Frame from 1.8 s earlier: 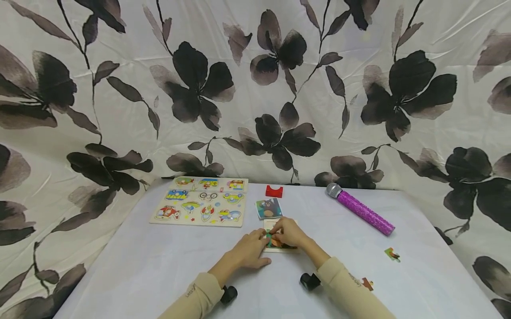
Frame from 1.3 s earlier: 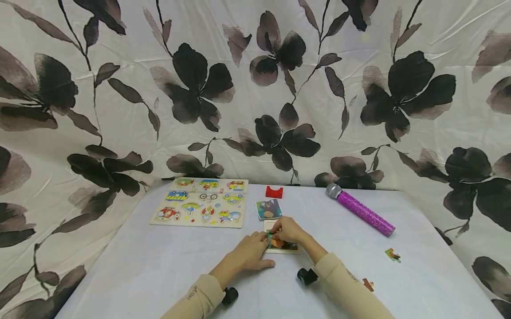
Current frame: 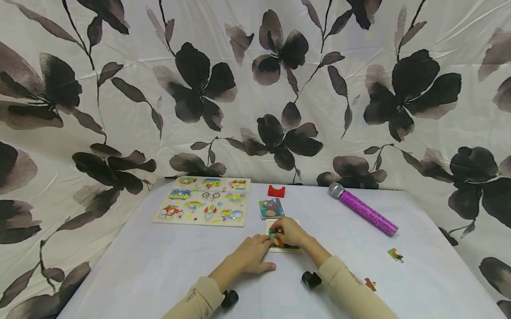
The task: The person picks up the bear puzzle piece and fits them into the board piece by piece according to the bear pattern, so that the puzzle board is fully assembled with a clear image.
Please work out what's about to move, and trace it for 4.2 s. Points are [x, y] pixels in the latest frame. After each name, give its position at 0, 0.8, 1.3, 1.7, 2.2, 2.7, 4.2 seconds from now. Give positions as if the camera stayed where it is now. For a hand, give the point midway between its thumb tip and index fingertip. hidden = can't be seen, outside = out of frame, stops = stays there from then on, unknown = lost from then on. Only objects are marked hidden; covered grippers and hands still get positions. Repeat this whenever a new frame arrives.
brown bear puzzle piece: [370, 284] [370, 284] [370, 284] [370, 284] [370, 284] hidden [337, 213]
right hand: [266, 232] [263, 233] [265, 235] [265, 235] [265, 232] [283, 225] [329, 212]

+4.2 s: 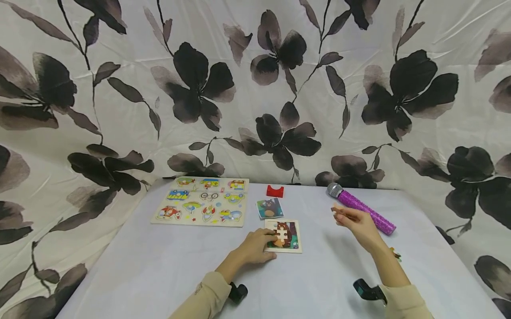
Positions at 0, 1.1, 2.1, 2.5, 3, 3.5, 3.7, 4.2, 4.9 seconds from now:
brown bear puzzle piece: [335, 213] [299, 193] [280, 228] stops
right hand: [328, 212] [291, 190] [273, 227] [273, 226] [272, 229] stops

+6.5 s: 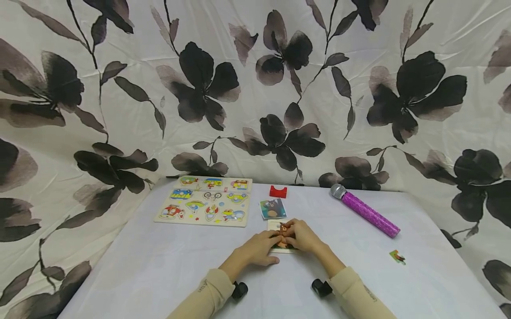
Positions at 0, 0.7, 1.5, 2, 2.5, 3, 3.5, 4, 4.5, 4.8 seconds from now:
green and yellow puzzle piece: [398, 257] [398, 257] [392, 257] [330, 215] [302, 199] [288, 204] [274, 219] [274, 224] stops
right hand: [276, 237] [315, 230] [385, 256] [324, 213] [295, 198] [280, 202] [267, 217] [267, 221] stops

